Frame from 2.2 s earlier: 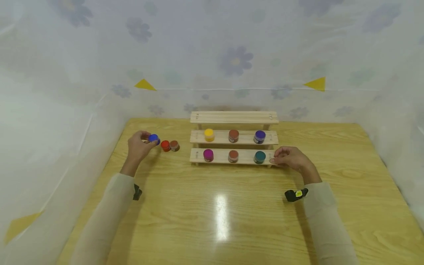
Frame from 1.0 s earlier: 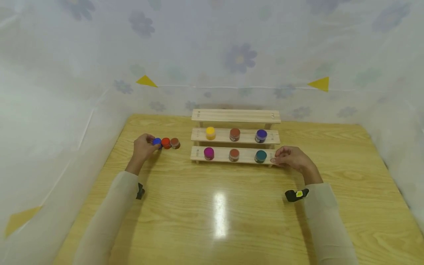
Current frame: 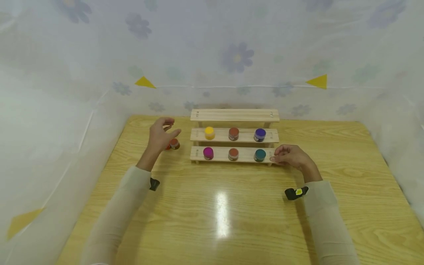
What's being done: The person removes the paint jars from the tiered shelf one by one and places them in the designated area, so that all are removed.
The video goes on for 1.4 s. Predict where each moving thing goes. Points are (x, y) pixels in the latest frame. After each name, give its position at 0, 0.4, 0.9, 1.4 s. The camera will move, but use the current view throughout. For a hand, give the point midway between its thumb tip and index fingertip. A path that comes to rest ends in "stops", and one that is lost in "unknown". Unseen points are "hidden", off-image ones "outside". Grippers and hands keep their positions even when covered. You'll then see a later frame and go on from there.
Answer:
left hand: (180, 125) (192, 127) (209, 130) (212, 132)

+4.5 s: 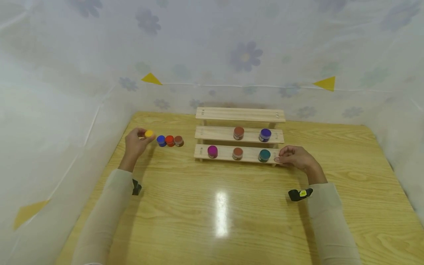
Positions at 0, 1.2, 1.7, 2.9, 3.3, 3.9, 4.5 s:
left hand: (152, 134) (154, 139) (154, 137) (193, 129) (215, 128) (237, 132) (241, 132)

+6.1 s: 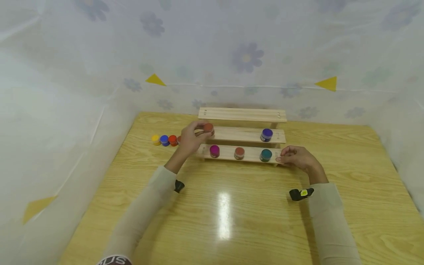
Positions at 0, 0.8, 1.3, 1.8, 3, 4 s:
reddish-brown paint jar: (209, 130) (184, 136) (180, 140) (180, 145) (179, 148) (181, 151)
left hand: (211, 129) (186, 136) (181, 141) (181, 146) (181, 148) (189, 137)

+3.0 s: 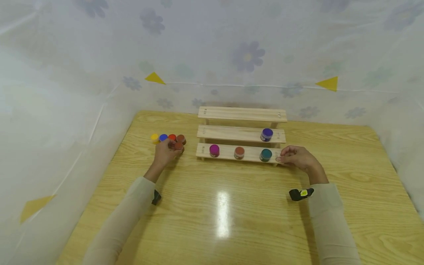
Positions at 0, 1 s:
left hand: (180, 148) (189, 136)

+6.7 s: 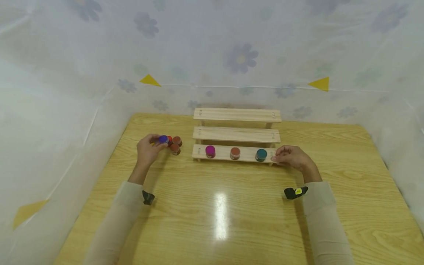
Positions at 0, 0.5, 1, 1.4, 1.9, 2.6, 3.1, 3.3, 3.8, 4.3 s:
dark violet paint jar: (164, 140) (163, 147) stops
magenta paint jar: (210, 151) (210, 151) (210, 151) (210, 151) (210, 151) (210, 151) (210, 151) (210, 151) (209, 150) (198, 148)
left hand: (165, 140) (164, 147) (167, 149) (167, 148) (167, 146) (195, 142) (210, 149) (212, 151) (213, 151) (202, 147)

